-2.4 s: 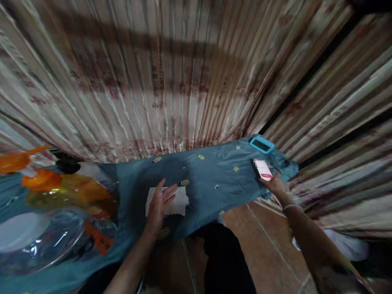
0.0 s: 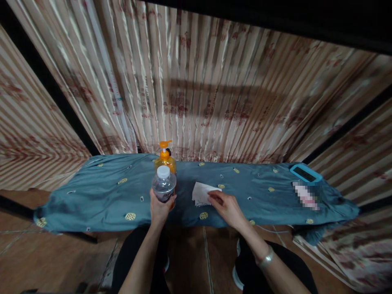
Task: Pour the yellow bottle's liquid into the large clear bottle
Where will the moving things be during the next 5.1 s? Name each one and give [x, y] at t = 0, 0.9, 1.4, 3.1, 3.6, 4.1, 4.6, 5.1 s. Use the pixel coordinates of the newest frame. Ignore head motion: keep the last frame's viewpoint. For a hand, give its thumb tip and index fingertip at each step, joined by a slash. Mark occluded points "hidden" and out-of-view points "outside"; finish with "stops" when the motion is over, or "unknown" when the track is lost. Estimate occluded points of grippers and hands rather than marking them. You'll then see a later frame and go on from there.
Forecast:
yellow bottle: [165, 164] [197, 167] [218, 179] [210, 185] [213, 192] [215, 195] [222, 203] [225, 199]
orange pump with tube: [165, 152] [207, 148] [230, 158] [214, 160] [221, 161] [224, 165] [232, 172] [237, 168]
large clear bottle: [164, 186] [164, 186] [171, 182] stops
white bottle cap: [163, 171] [163, 171] [170, 167] stops
white tissue: [205, 194] [204, 185] stops
left hand: [175, 193]/[157, 184] [174, 194]/[160, 187] [179, 191]/[167, 184] [215, 190]/[207, 178] [219, 196]/[212, 182] [221, 200]/[213, 186] [228, 209]/[219, 192] [232, 206]/[223, 189]
right hand: [209, 196]/[206, 195] [200, 154]/[205, 154] [223, 164]/[227, 164] [207, 165]/[208, 164] [212, 168]/[218, 163] [219, 170]/[224, 165] [230, 175]/[231, 173] [235, 172]/[231, 168]

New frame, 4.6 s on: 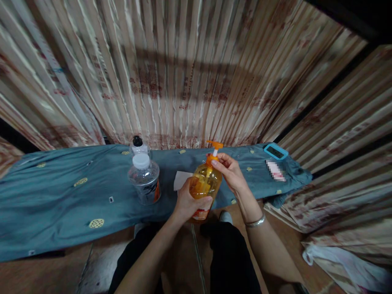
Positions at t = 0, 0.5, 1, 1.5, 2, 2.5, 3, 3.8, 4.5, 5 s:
yellow bottle: [204, 191] [208, 186] [203, 192] [205, 187] [205, 183] [197, 181] [197, 178] [200, 163] [162, 157] [158, 157]
orange pump with tube: [213, 158] [218, 152] [213, 143] [249, 115] [276, 133] [255, 179] [243, 178] [237, 179] stops
left hand: [211, 197]/[200, 181] [214, 193]/[205, 177] [210, 189]/[206, 179] [209, 192]/[202, 177] [209, 189]/[202, 176] [204, 185]/[197, 174] [202, 182]/[192, 169] [184, 205]/[179, 187] [158, 182]/[125, 169] [156, 182]/[134, 170]
right hand: [210, 161]/[212, 159] [216, 158]/[212, 154] [215, 146]/[210, 146] [250, 113]/[244, 113] [289, 129]/[283, 128] [251, 173]/[252, 176] [238, 174]/[240, 169] [198, 163]/[205, 155] [155, 166]/[166, 153] [161, 156]/[173, 137]

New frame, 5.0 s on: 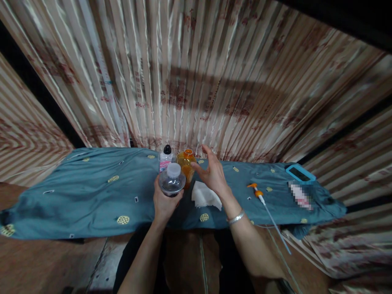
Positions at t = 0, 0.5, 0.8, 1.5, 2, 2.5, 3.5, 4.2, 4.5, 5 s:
yellow bottle: [187, 166] [202, 169] [211, 178] stops
large clear bottle: [172, 182] [172, 182] [172, 181] [173, 182] [172, 183] [174, 183] [170, 182] [186, 197] [209, 230] [244, 248]
white bottle cap: [173, 170] [174, 169] [174, 168] [176, 170] [172, 169] [172, 169] [240, 200] [250, 204] [250, 204] hidden
left hand: [181, 189]/[162, 174] [181, 188]/[161, 174] [181, 188]/[161, 174] [181, 189]/[163, 174] [181, 190]/[164, 175] [181, 190]/[164, 174] [182, 190]/[160, 172] [199, 209]/[185, 195] [229, 255]/[215, 227] [234, 263]/[219, 200]
right hand: [191, 166]/[202, 148] [200, 175]/[206, 164] [211, 184]/[218, 173] [206, 180]/[213, 167] [161, 174]/[175, 169] [169, 180]/[173, 166] [237, 197]/[239, 197] [223, 241]/[220, 232] [235, 248]/[216, 239] [270, 286]/[245, 265]

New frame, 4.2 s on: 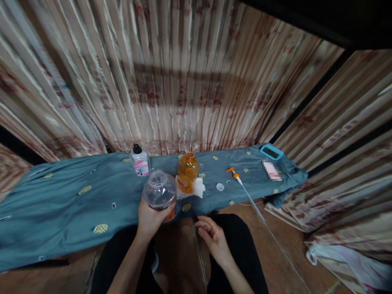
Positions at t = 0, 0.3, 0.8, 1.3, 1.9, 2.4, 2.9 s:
large clear bottle: [160, 194] [184, 219] [217, 227] [217, 213] [217, 200] stops
left hand: [173, 201]/[160, 191] [197, 235]/[187, 214] [189, 239]/[185, 188] [193, 176]/[176, 154] [195, 179]/[184, 165] [191, 176]/[182, 165] [193, 179]/[184, 168]
right hand: [200, 225]/[199, 218] [210, 229]/[194, 225] [236, 252]/[216, 240] unknown

